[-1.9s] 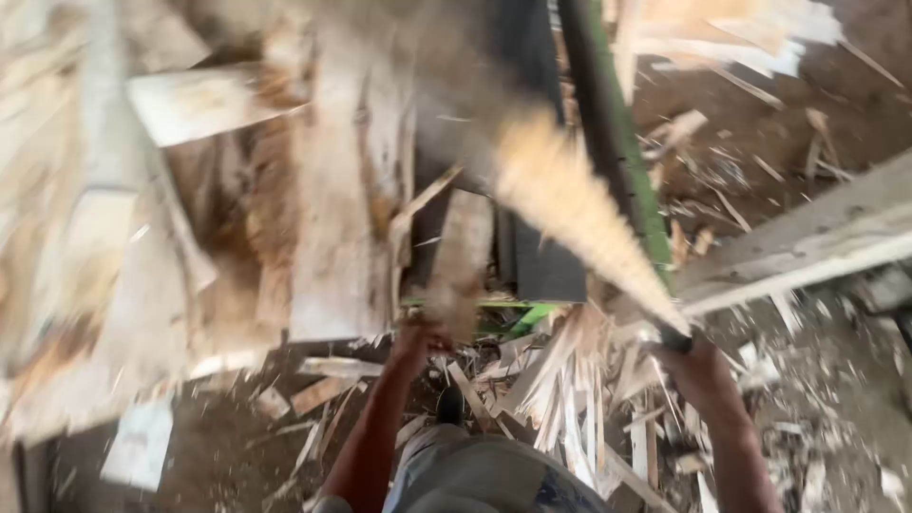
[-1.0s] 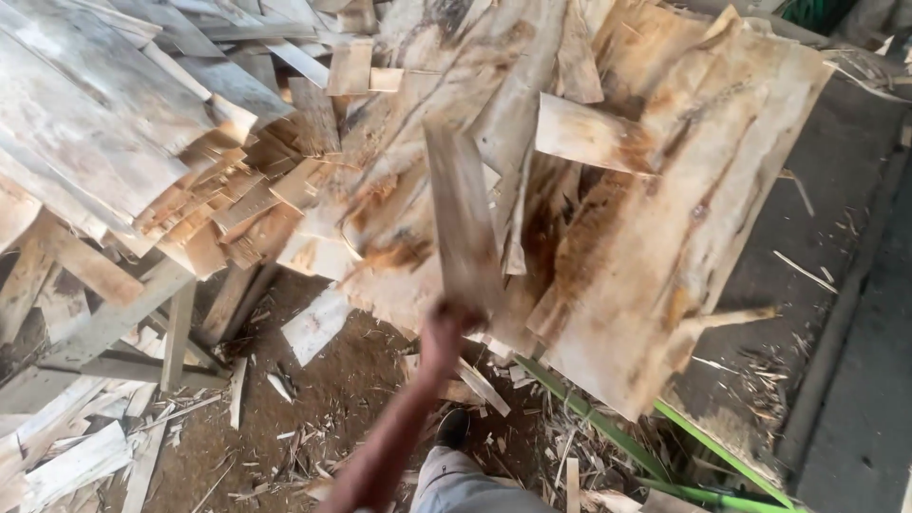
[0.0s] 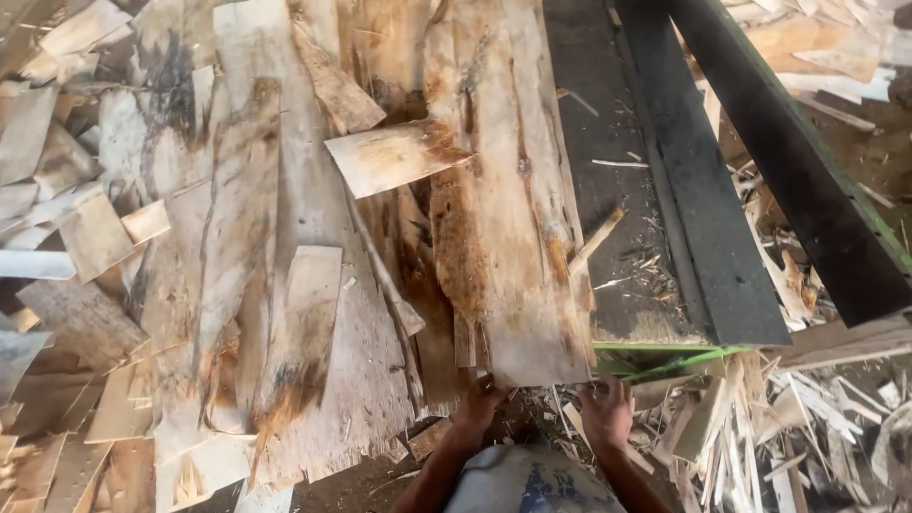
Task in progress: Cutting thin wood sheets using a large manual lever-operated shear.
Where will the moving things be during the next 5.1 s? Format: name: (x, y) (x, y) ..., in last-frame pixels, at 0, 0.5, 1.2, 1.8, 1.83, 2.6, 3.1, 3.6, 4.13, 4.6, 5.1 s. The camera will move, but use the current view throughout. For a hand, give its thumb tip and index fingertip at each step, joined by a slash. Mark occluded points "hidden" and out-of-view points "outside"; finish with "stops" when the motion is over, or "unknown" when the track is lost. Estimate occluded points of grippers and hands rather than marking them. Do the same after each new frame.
long veneer sheet with knot hole: (506, 185) (500, 189) (507, 208) (605, 202) (610, 202) (734, 250) (741, 234) (752, 236) (762, 200) (756, 207) (681, 217)
green shear lever blade with handle: (791, 164) (791, 164) (791, 164) (791, 164) (791, 164) (791, 164) (791, 164) (791, 164) (791, 164) (791, 164) outside
left hand: (506, 388)/(507, 382) (487, 365)/(487, 361) (497, 358)/(499, 357) (594, 348)/(595, 342) (600, 351)/(599, 346) (749, 402)/(718, 381) (724, 413)/(715, 408) (717, 505)/(719, 481) (735, 404)/(731, 404) (685, 401)/(682, 397) (693, 403)/(688, 399)
right hand: (584, 387)/(607, 373) (551, 369)/(570, 358) (557, 386)/(578, 361) (689, 409)/(673, 401) (694, 409)/(680, 401) (836, 442)/(788, 417) (822, 441)/(817, 415) (773, 451)/(763, 439) (830, 417)/(816, 407) outside/(887, 370) outside

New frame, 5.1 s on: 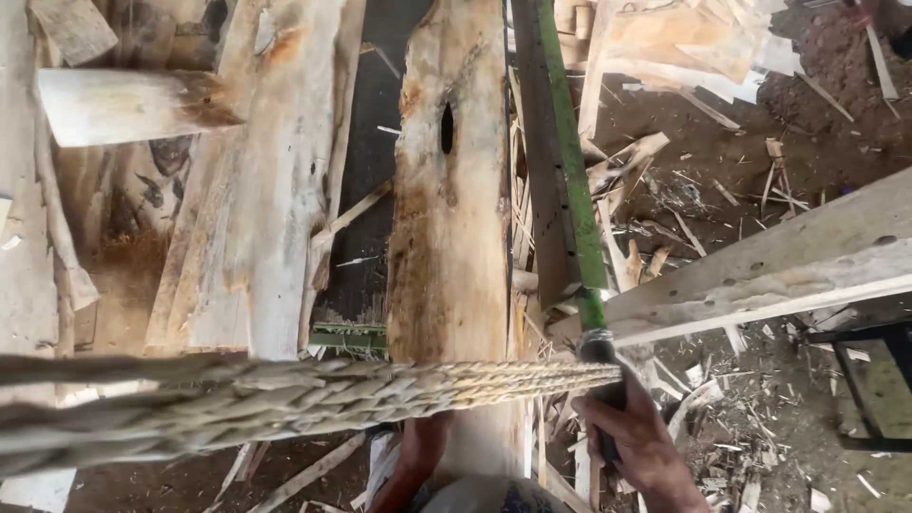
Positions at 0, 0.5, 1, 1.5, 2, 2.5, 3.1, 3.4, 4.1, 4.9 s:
long veneer sheet with knot hole: (453, 214) (470, 189) (469, 165) (460, 121) (446, 153) (458, 146) (480, 155) (471, 182) (478, 167) (472, 164)
green shear lever blade with handle: (563, 164) (557, 156) (545, 160) (525, 154) (560, 146) (569, 139) (579, 149) (577, 151) (568, 147) (548, 163)
left hand: (445, 398)/(449, 394) (459, 360)/(455, 357) (474, 328)/(465, 328) (472, 291)/(470, 298) (437, 325)/(420, 317) (466, 354)/(449, 312) (418, 322)/(412, 297) (400, 371)/(400, 380) (435, 338)/(434, 329) (438, 324)/(421, 288)
right hand: (580, 402)/(584, 361) (572, 395)/(583, 346) (547, 400)/(561, 373) (520, 390)/(540, 354) (568, 392)/(575, 369) (570, 393)/(583, 367) (575, 398)/(585, 367) (573, 398)/(591, 368) (579, 388)/(590, 350) (548, 381)/(562, 360)

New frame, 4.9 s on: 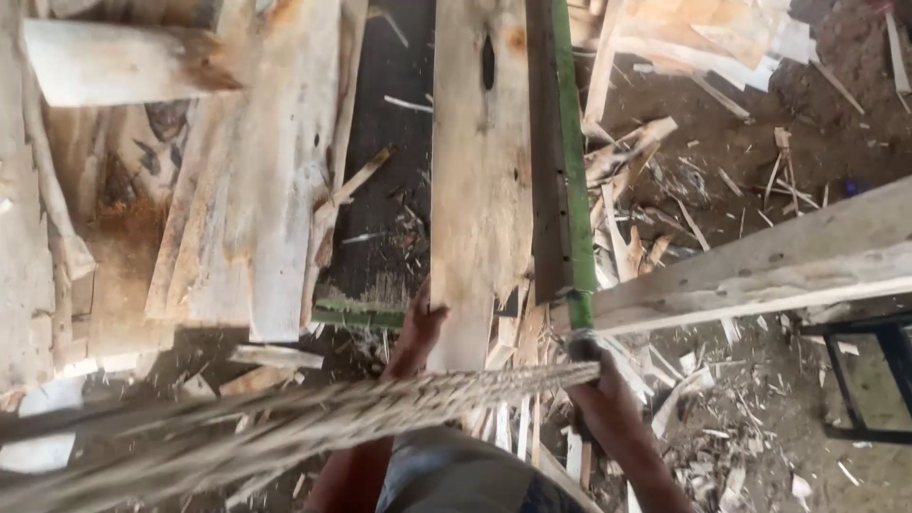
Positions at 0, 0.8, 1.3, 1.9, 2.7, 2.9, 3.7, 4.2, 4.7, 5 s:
long veneer sheet with knot hole: (482, 150) (482, 139) (471, 166) (460, 168) (402, 186) (396, 178) (147, 246) (179, 240) (233, 186) (245, 171)
green shear lever blade with handle: (561, 150) (580, 137) (602, 191) (613, 159) (604, 140) (599, 139) (586, 150) (577, 160) (563, 139) (564, 149)
left hand: (446, 316)/(428, 278) (452, 273)/(427, 253) (436, 259)/(436, 256) (416, 285)/(411, 279) (360, 335)/(347, 305) (350, 331)/(334, 295) (227, 308)/(243, 305) (251, 231)/(265, 229) (231, 212)/(214, 199) (256, 195)/(226, 183)
right hand: (562, 376)/(575, 354) (587, 380)/(585, 359) (588, 386)/(595, 362) (587, 391)/(597, 379) (569, 418)/(571, 388) (571, 408)/(585, 377) (577, 415)/(595, 389) (626, 399)/(601, 395) (571, 382)/(589, 371) (572, 384)/(589, 378)

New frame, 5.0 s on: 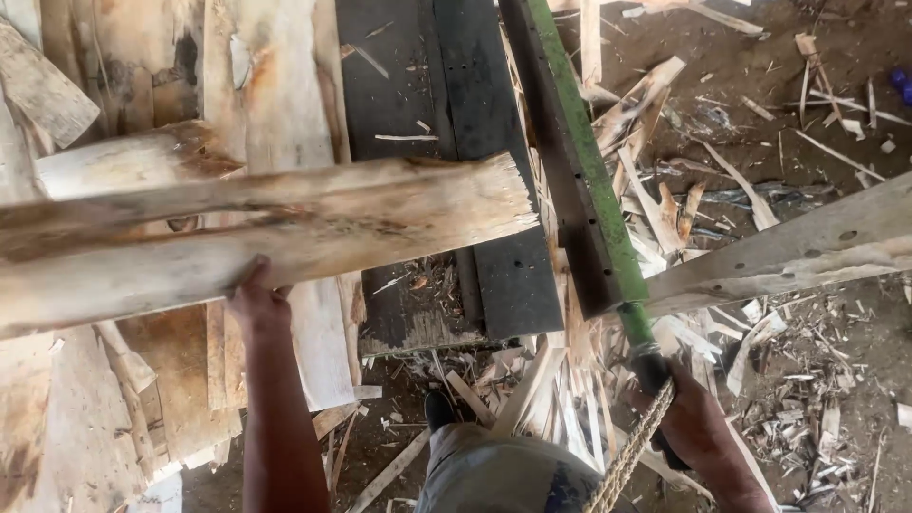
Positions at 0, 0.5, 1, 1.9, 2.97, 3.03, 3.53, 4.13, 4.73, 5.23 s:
long veneer sheet with knot hole: (249, 239) (274, 227) (290, 227) (230, 320) (476, 176) (490, 187) (508, 187) (496, 160) (495, 151) (498, 160)
green shear lever blade with handle: (573, 157) (568, 164) (579, 162) (588, 194) (586, 140) (586, 140) (586, 140) (574, 138) (572, 157) (583, 182)
left hand: (266, 261)/(234, 255) (296, 240)/(275, 233) (302, 237)/(290, 235) (260, 351)/(264, 345) (468, 335)/(466, 324) (474, 348)/(470, 333) (497, 345)/(475, 324) (495, 323)/(476, 312) (494, 297)/(488, 290) (489, 295)/(484, 291)
right hand: (627, 390)/(643, 378) (623, 390)/(630, 371) (639, 369)/(628, 351) (645, 419)/(620, 390) (552, 376)/(561, 370) (536, 364)/(539, 358) (686, 394)/(655, 368) (648, 403)/(652, 349) (641, 387)/(643, 348) (640, 388)/(634, 351)

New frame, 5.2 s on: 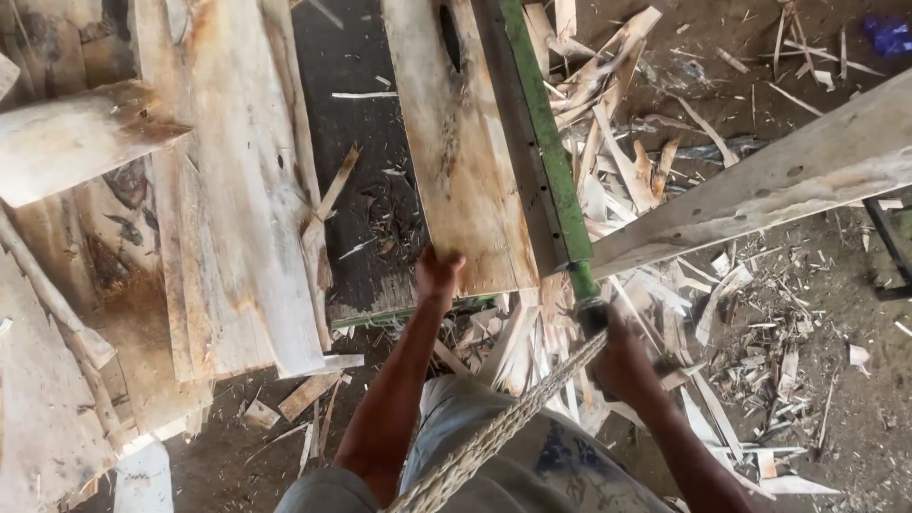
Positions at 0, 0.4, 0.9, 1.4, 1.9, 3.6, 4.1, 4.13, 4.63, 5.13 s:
long veneer sheet with knot hole: (463, 121) (453, 130) (449, 92) (436, 160) (425, 209) (174, 316) (94, 350) (85, 352) outside outside
green shear lever blade with handle: (539, 135) (540, 139) (531, 98) (544, 79) (545, 95) (436, 97) stops
left hand: (458, 261)/(453, 257) (459, 259)/(446, 259) (454, 257)/(441, 246) (425, 358)/(427, 345) (414, 355)/(411, 334) (248, 422)/(245, 407) (216, 488)/(198, 455) (214, 495)/(195, 461) outside/(32, 504) outside
right hand: (600, 345)/(595, 310) (597, 331)/(591, 318) (586, 341)/(584, 317) (575, 340)/(582, 323) (593, 344)/(591, 325) unknown

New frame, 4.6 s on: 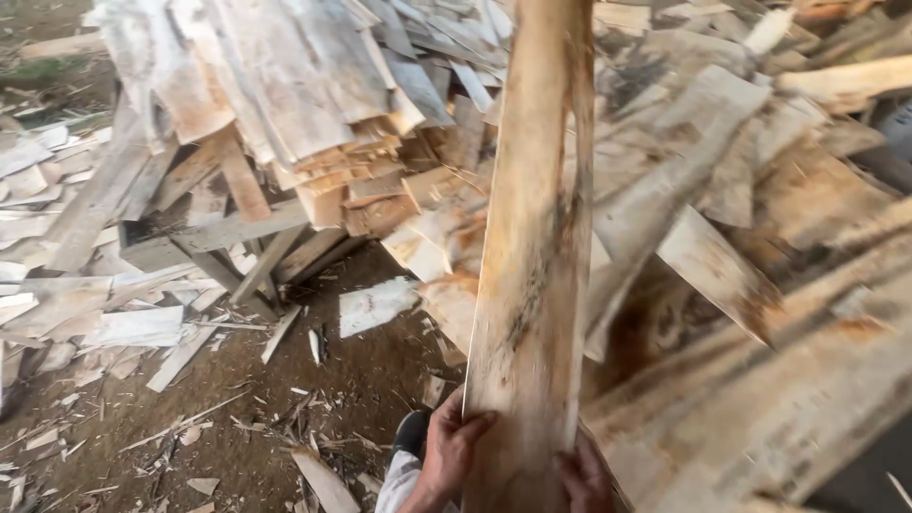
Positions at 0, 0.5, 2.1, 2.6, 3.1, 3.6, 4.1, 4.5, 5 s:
long veneer sheet with knot hole: (534, 256) (355, 38) hidden hidden hidden hidden hidden hidden hidden
narrow veneer sheet with orange knot: (809, 423) (809, 423) (809, 423) (849, 450) outside outside outside outside outside
left hand: (491, 414)/(494, 385) (398, 135)/(376, 130) (736, 394)/(801, 422) (591, 453)/(602, 442) (582, 488)/(589, 488) outside outside outside outside
right hand: (558, 437)/(562, 405) (492, 168)/(502, 153) outside outside outside outside outside outside outside

